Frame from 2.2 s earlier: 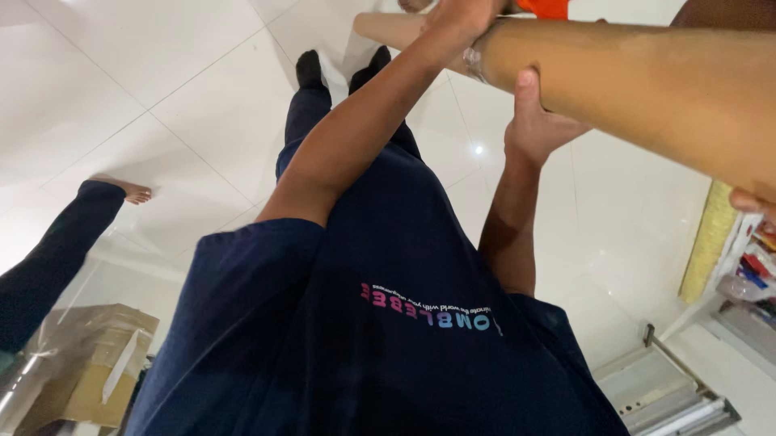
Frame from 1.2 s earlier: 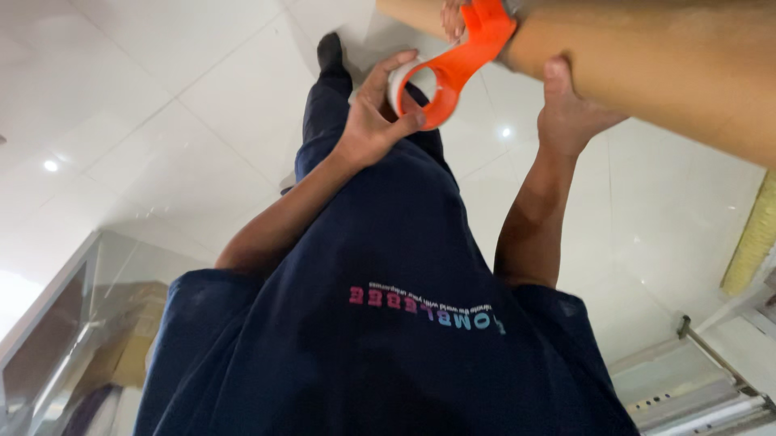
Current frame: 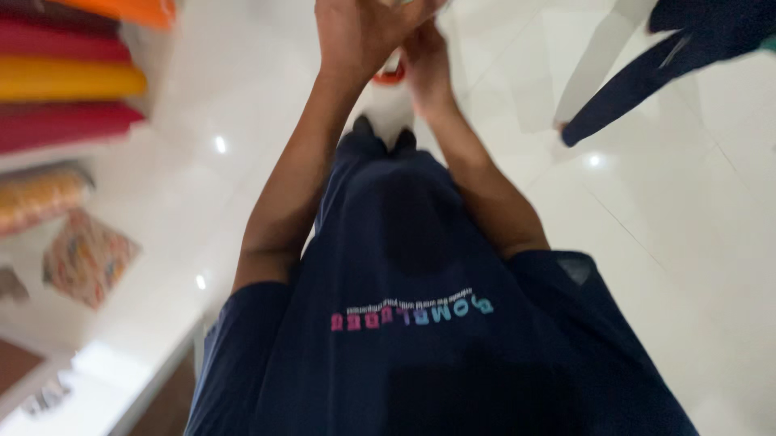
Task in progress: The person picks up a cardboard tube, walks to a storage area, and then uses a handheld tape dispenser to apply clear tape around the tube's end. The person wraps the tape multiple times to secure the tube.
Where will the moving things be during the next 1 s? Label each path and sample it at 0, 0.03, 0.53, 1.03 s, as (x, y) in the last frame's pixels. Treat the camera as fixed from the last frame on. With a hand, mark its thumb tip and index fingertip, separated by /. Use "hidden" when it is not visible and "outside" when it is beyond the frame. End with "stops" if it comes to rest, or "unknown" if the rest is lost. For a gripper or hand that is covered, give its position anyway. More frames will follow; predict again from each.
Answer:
orange tape dispenser: (390, 67) (390, 55) (443, 42) hidden
right hand: (397, 35)/(391, 28) (397, 33)/(392, 22) (477, 29)/(482, 35) unknown

